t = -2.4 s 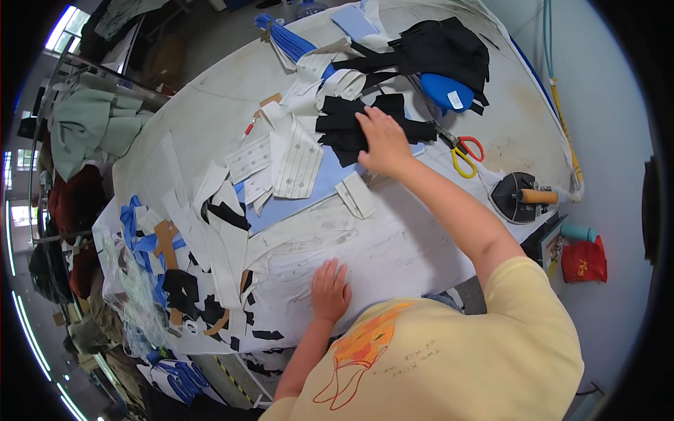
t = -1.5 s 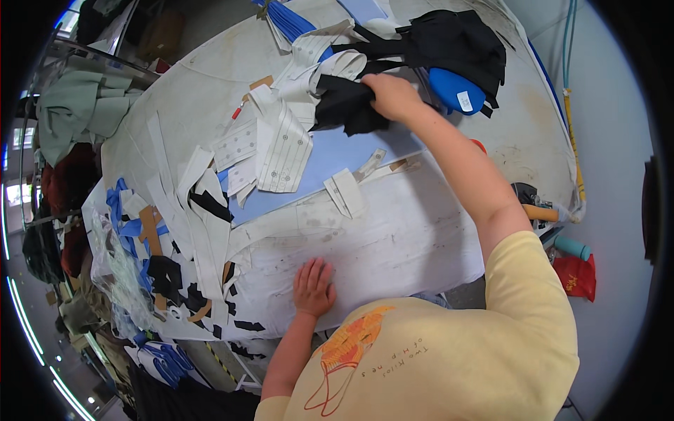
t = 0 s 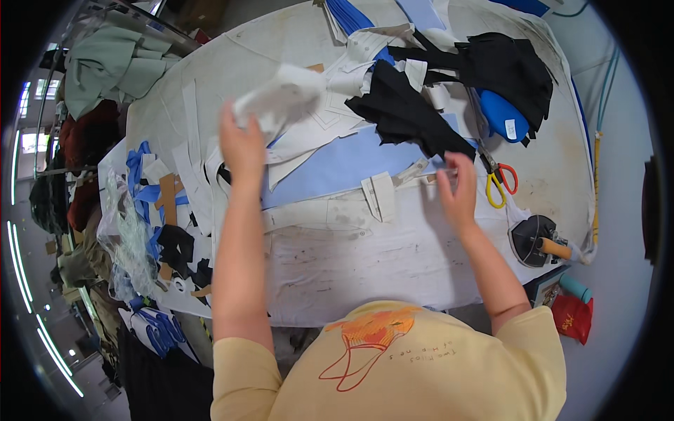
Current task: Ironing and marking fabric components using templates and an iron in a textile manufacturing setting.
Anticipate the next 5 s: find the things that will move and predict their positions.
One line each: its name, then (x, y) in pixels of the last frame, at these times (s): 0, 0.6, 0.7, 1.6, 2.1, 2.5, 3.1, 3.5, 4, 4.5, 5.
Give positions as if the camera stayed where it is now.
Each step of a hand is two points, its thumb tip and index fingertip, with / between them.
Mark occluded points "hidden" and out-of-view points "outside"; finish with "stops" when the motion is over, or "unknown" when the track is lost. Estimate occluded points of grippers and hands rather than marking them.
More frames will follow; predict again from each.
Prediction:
white patterned fabric pieces: (282, 103) (306, 86) (285, 70) (238, 106) (238, 106) (238, 106) (238, 106) (238, 106) (238, 106) (238, 106) hidden
small folded white fabric piece: (379, 197) (381, 193) (385, 191) (333, 123) (333, 123) (333, 123) (333, 123) (333, 123) (333, 123) hidden hidden
long white template strips: (231, 218) (231, 218) (231, 218) (231, 218) (220, 221) (205, 222) (161, 259) (161, 259) (161, 259) (193, 198) (169, 177)
narrow curved brown cardboard template: (208, 288) (208, 288) (208, 288) (208, 288) (208, 288) (208, 288) (228, 265) (214, 263) (185, 230) (232, 208) (202, 121)
bunch of curved brown and white templates: (321, 215) (321, 215) (321, 215) (321, 215) (321, 215) (321, 215) (308, 210) (312, 217) (312, 243) (329, 178) (322, 47)
left hand: (258, 118)/(237, 100) (261, 116)/(268, 103) (242, 104)/(247, 90) (320, 249)/(317, 234) (248, 242)/(210, 228) (210, 235)/(186, 216) (240, 253)/(232, 246) (229, 259)/(226, 255) (183, 242)/(189, 232) (208, 218)/(207, 198) (187, 138)/(180, 122)
right hand: (437, 172)/(445, 154) (386, 205)/(392, 201) (390, 196)/(392, 193) (346, 196)/(349, 179) (349, 235)/(340, 204) (342, 227)/(335, 199) (335, 216)/(330, 202) (335, 230)/(333, 215) (347, 222)/(343, 220) (358, 135)/(335, 135) (316, 58)/(318, 52)

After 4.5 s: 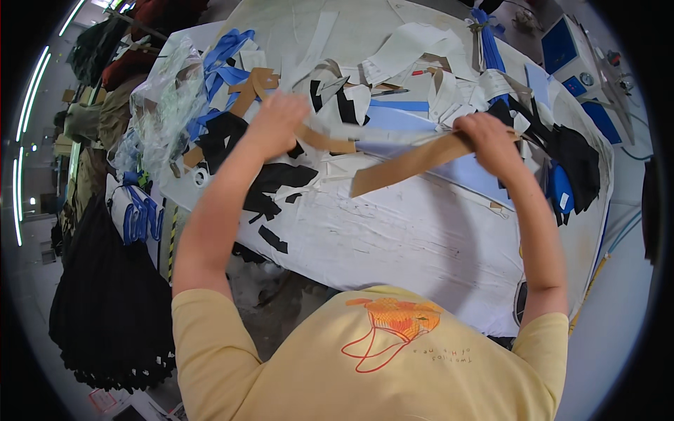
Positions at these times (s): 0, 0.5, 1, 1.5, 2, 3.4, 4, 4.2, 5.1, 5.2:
long white template strips: (300, 97) (288, 64) (306, 76) (306, 76) (306, 76) hidden hidden hidden hidden hidden
narrow curved brown cardboard template: (305, 135) (344, 42) (378, 95) (388, 102) stops
bunch of curved brown and white templates: (432, 156) (470, 62) (415, 68) (426, 91) stops
curved white fabric piece: hidden hidden (330, 126) (330, 126) (330, 126) (282, 83) (460, 184) (397, 130) (367, 143) (367, 143)
curved black fabric piece: hidden hidden (352, 117) (352, 117) (352, 117) (287, 131) (419, 215) (379, 161) (364, 171) (379, 184)
left hand: (290, 126)/(305, 108) (362, 42)/(364, 26) (408, 117)/(417, 94) (306, 220)/(296, 204) (277, 193)/(275, 186) (256, 48)/(258, 44) (366, 116)/(407, 59) (259, 50)/(252, 36) (319, 156)/(327, 169) (341, 179)/(364, 199)
right hand: (475, 138)/(461, 127) (464, 67)/(464, 64) (439, 75)/(447, 62) (417, 265)/(414, 254) (414, 273)/(412, 258) (405, 277)/(405, 260) (364, 216)/(378, 175) (406, 211)/(404, 200) (395, 225)/(404, 225) (408, 223)/(416, 217)

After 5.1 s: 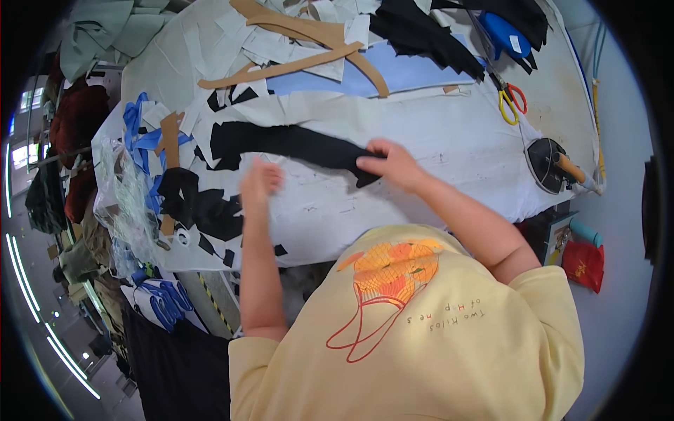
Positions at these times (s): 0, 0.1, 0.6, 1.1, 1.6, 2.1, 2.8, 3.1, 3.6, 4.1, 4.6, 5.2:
curved black fabric piece: (295, 141) (306, 147) (415, 149) (534, 232) (519, 302) (481, 198) (443, 174) (408, 153) (403, 153) (403, 152) (409, 156) (385, 164)
left hand: (253, 155)/(270, 160) (281, 163)/(316, 165) (285, 185)/(288, 172) (289, 222)/(267, 212) (340, 165)/(326, 135) (352, 244)/(351, 237) (339, 205)/(336, 199) (324, 179)/(317, 177) (313, 194)/(305, 186) (297, 195)/(289, 193) (377, 190)/(369, 162) (324, 211)/(299, 199)
right hand: (359, 169)/(369, 164) (362, 162)/(367, 151) (518, 159)/(511, 139) (588, 258)/(588, 243) (555, 315)/(553, 299) (563, 169)/(548, 137) (511, 154)/(503, 137) (473, 144)/(470, 138) (468, 150)/(472, 146) (476, 150)/(484, 153) (427, 178)/(429, 147) (400, 211)/(384, 191)

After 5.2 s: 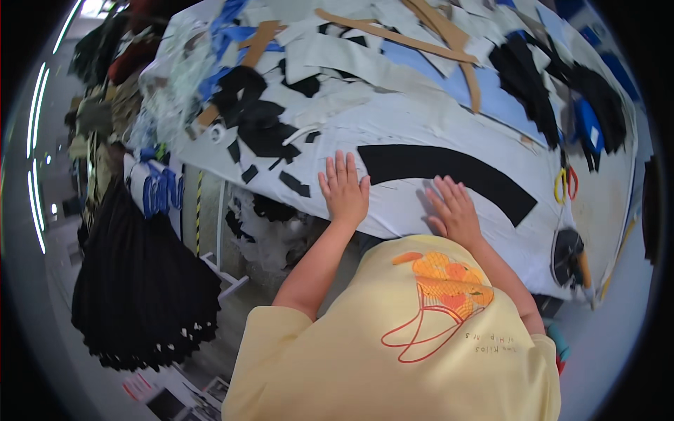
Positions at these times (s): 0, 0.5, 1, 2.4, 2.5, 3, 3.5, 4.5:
sheer black interfacing strip: (263, 128) (267, 131) (211, 118) (248, 110) (256, 112) (267, 144) (324, 136) (426, 164)
left hand: (367, 180)/(352, 156) (271, 149)/(262, 145) (186, 127)/(182, 122) (170, 65)/(189, 57) (159, 68)/(177, 58) (249, 88)/(257, 75) (317, 125)/(322, 112) (389, 196)/(404, 178)
right hand: (434, 218)/(432, 192) (426, 226)/(422, 219) (428, 225)/(423, 217) (290, 77)/(273, 47) (304, 24)/(283, 15) (321, 28)/(316, 28) (375, 97)/(345, 75) (563, 176)/(563, 176)

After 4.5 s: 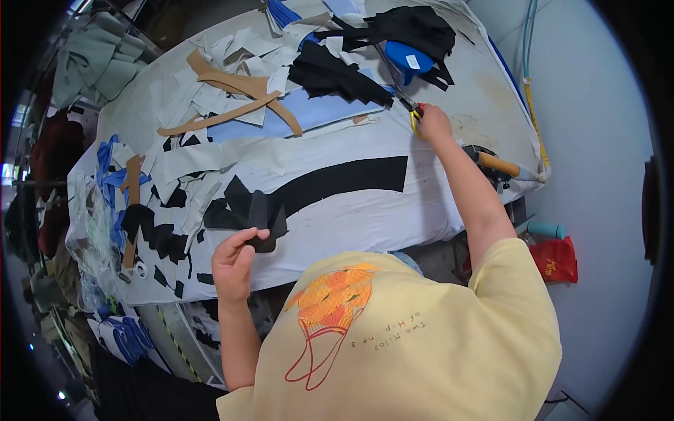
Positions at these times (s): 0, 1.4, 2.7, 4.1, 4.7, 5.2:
sheer black interfacing strip: (251, 210) (261, 204) (137, 237) (330, 200) (316, 189) (320, 188)
red and yellow scissors: (413, 112) (358, 219) (415, 118) (427, 117) stops
left hand: (250, 249)/(251, 229) (303, 245)/(294, 196) (97, 225)/(89, 211) (224, 234)/(224, 229) (234, 234)/(232, 222) (234, 229)/(235, 227)
right hand: (422, 116)/(423, 115) (350, 244)/(377, 217) (406, 110)/(407, 104) (386, 181)/(383, 179) (360, 162)/(363, 159) (388, 170)/(394, 166)

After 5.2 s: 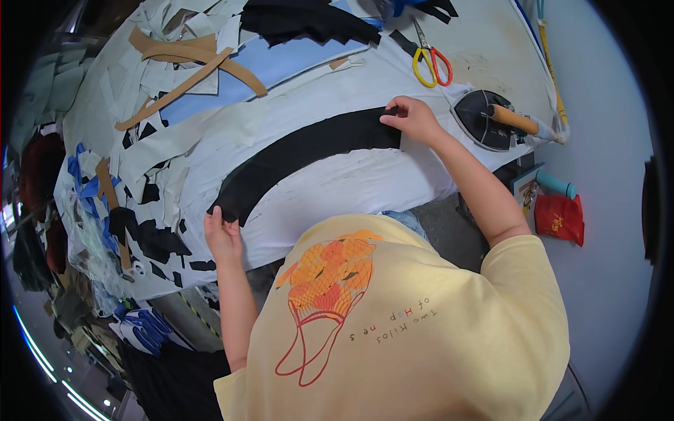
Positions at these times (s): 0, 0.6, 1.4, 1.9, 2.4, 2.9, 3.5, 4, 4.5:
left hand: (215, 208)/(216, 206) (211, 211)/(209, 197) (212, 208)/(211, 196) (215, 209)/(215, 200) (227, 208)/(223, 196) (234, 207)/(222, 205) (232, 205)/(229, 202) (220, 221)/(214, 214) (259, 215)/(239, 194)
right hand: (381, 120)/(388, 114) (392, 113)/(397, 110) (390, 114)/(397, 112) (398, 126)/(409, 122) (322, 181)/(309, 150) (280, 210)/(255, 187) (301, 186)/(284, 161) (301, 187)/(282, 161) (364, 163)/(365, 129)

